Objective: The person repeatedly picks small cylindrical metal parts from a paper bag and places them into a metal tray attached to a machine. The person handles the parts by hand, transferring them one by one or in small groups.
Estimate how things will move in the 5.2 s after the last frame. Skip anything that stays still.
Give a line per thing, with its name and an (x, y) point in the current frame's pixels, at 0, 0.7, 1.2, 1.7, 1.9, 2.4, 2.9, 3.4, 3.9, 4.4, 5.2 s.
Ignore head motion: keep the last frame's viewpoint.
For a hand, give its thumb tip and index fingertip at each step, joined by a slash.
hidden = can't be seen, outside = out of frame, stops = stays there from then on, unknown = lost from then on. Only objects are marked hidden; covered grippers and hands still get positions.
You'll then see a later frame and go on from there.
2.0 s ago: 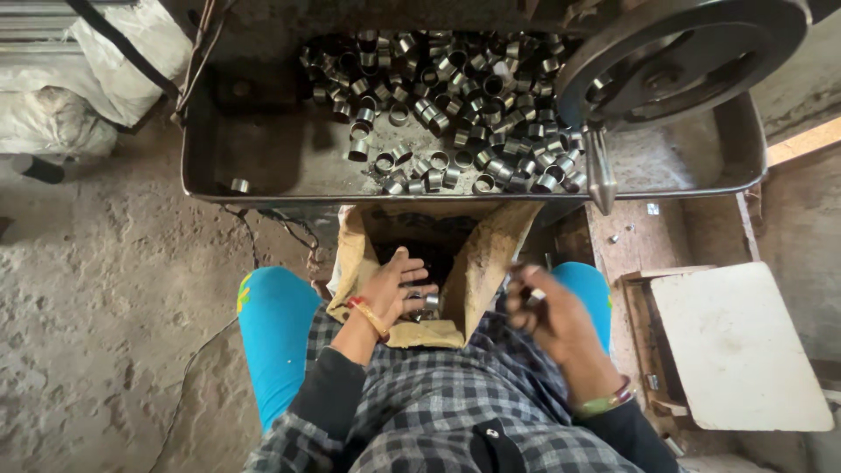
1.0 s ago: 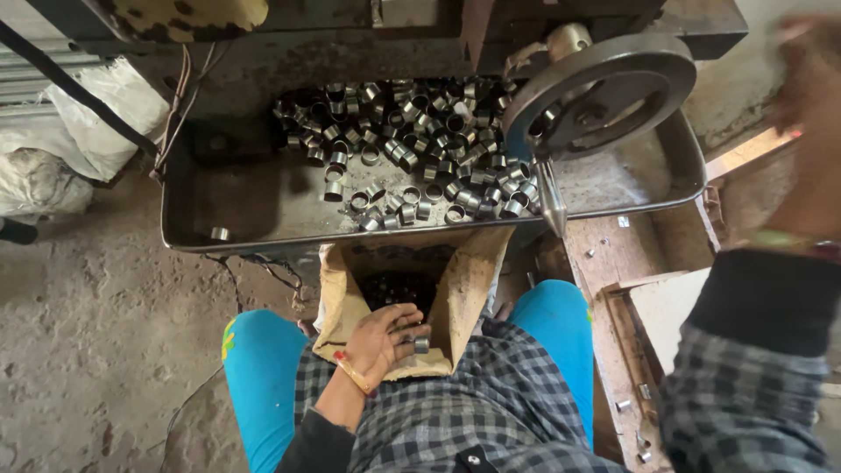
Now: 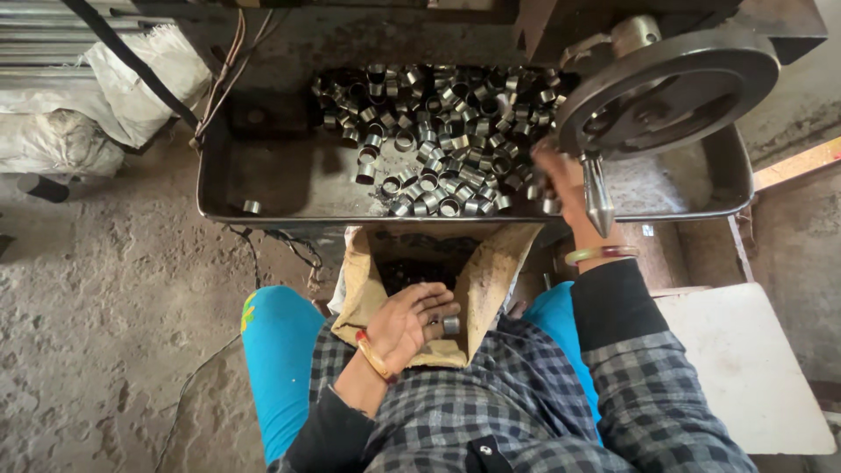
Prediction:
small bunch of steel rings: (447, 325) (462, 321) (426, 323) hidden hidden hidden hidden hidden hidden hidden hidden
small bunch of steel rings: (545, 194) (451, 275) (437, 304) hidden hidden hidden hidden hidden hidden hidden hidden
handful of steel rings: (398, 196) (398, 196) (398, 196) (398, 196) (394, 189) (384, 173) (371, 153) (434, 257) (431, 276) (428, 286) hidden
handful of steel rings: hidden (519, 194) (519, 194) (519, 187) (523, 195) (534, 218) (546, 246) (501, 296) (482, 298) (468, 300) hidden
left hand: (423, 286)/(442, 289) (419, 275)/(445, 275) (425, 282)/(427, 280) (454, 288)/(446, 267) (443, 207)/(430, 176) (395, 190)/(396, 159) (360, 137)/(374, 130) (417, 249)/(434, 234) (426, 278)/(438, 259) (416, 288)/(434, 261) (426, 307)/(425, 275)
right hand: (538, 154)/(539, 151) (460, 250)/(444, 245) (566, 212)/(553, 209) (492, 204)/(530, 161) (491, 205)/(524, 168) (577, 154)/(566, 152) (584, 213)/(528, 206) (523, 264)/(483, 261) (488, 271)/(467, 273) (475, 271)/(462, 260) (539, 257)/(535, 243)

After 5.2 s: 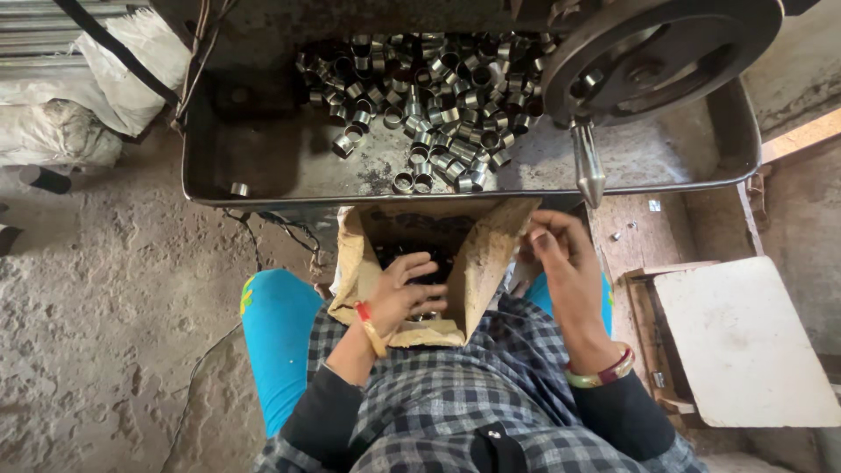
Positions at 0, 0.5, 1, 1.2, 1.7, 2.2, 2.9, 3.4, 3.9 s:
handful of steel rings: (414, 173) (414, 173) (429, 163) (433, 160) (395, 146) (445, 226) hidden hidden hidden
small bunch of steel rings: hidden hidden hidden hidden hidden (405, 157) (405, 157) (415, 153) (422, 150)
left hand: (425, 288)/(425, 255) (457, 238)/(462, 216) (442, 180)/(437, 140) (435, 173)/(437, 144) (380, 124)/(400, 111) (426, 227)/(440, 194) (438, 283)/(431, 256) (445, 191)/(425, 142) (411, 175)/(429, 142)
right hand: (538, 234)/(534, 220) (571, 262)/(553, 261) (633, 209)/(617, 197) (506, 179)/(533, 131) (476, 169)/(508, 129) (510, 150)/(508, 138) (471, 181)/(472, 156) (475, 190)/(489, 153) (486, 149)/(488, 140)

